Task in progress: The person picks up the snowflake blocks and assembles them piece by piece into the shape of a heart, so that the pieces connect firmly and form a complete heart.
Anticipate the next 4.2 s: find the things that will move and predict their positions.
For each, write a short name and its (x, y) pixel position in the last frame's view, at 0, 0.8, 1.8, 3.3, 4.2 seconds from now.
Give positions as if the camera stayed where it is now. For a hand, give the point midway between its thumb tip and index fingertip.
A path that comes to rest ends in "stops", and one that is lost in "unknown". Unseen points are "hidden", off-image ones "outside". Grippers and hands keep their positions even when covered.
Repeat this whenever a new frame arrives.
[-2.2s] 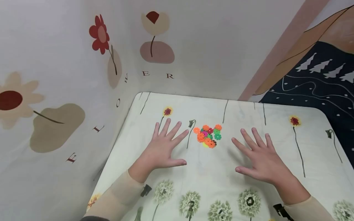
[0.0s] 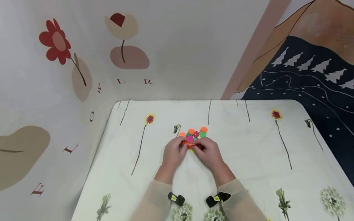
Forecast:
orange snowflake block: hidden hidden hidden (198, 147) (199, 136)
left hand: (183, 142) (182, 140) (181, 142) (177, 136) (179, 138)
right hand: (188, 146) (187, 143) (186, 145) (191, 145) (195, 137)

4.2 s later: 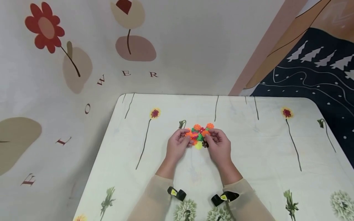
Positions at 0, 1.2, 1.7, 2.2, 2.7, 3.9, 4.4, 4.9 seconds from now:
orange snowflake block: (210, 126) (210, 126) (210, 126) (210, 126) (210, 125) (205, 133) (200, 137) (198, 137)
right hand: (201, 134) (198, 136) (198, 137) (194, 138) (200, 134) (200, 133) (197, 137) (195, 140)

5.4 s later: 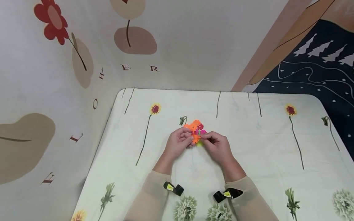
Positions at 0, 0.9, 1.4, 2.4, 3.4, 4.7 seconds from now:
orange snowflake block chain: (194, 132) (191, 127) (189, 126) (189, 126) (190, 127) (191, 130)
orange snowflake block: hidden hidden (194, 141) (199, 141) (201, 132) (200, 133)
left hand: (188, 136) (184, 128) (182, 128) (182, 128) (183, 129) (186, 130)
right hand: (196, 139) (193, 137) (189, 143) (194, 139) (199, 132) (197, 134)

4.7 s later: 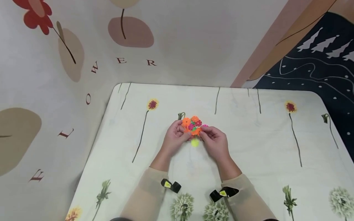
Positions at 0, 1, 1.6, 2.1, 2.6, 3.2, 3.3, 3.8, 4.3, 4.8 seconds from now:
orange snowflake block chain: (190, 128) (180, 128) (180, 129) (179, 128) (180, 128) (177, 128) (177, 128) (180, 129) (181, 130) (183, 132)
left hand: (184, 128) (181, 127) (182, 127) (181, 126) (182, 127) (179, 124) (178, 123) (182, 126) (183, 127) (184, 129)
right hand: (196, 131) (186, 139) (187, 141) (185, 142) (183, 137) (183, 139) (185, 137) (191, 136) (191, 138) (191, 140)

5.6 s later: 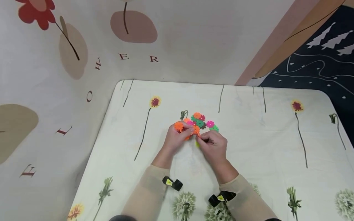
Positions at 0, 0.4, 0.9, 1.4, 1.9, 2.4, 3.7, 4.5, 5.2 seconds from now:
orange snowflake block chain: (187, 131) (191, 139) (194, 140) (193, 141) (192, 141) (187, 141) (187, 141) (183, 143) (183, 136)
orange snowflake block: (188, 120) (188, 120) (188, 120) (187, 123) (186, 126) (186, 123) (186, 125) (190, 136) (187, 126)
orange snowflake block: (197, 115) (197, 115) (197, 115) (197, 115) (197, 115) (197, 115) (197, 115) (196, 120) (195, 125)
left hand: (188, 128) (186, 126) (185, 125) (182, 123) (184, 125) (179, 123) (182, 125) (185, 136) (182, 128)
right hand: (193, 138) (197, 131) (198, 130) (197, 132) (196, 132) (197, 131) (190, 126) (192, 112) (191, 121)

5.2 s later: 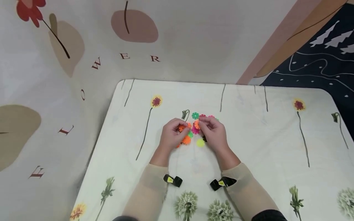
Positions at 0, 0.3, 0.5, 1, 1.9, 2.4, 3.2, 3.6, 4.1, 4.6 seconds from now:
light green snowflake block: hidden (216, 121) (216, 121) (216, 121) (216, 121) (216, 122) (217, 117) (206, 119) (197, 127) (196, 129)
right hand: (193, 121) (191, 124) (191, 124) (189, 125) (189, 124) (209, 115) (211, 115) (200, 119) (191, 128) (190, 130)

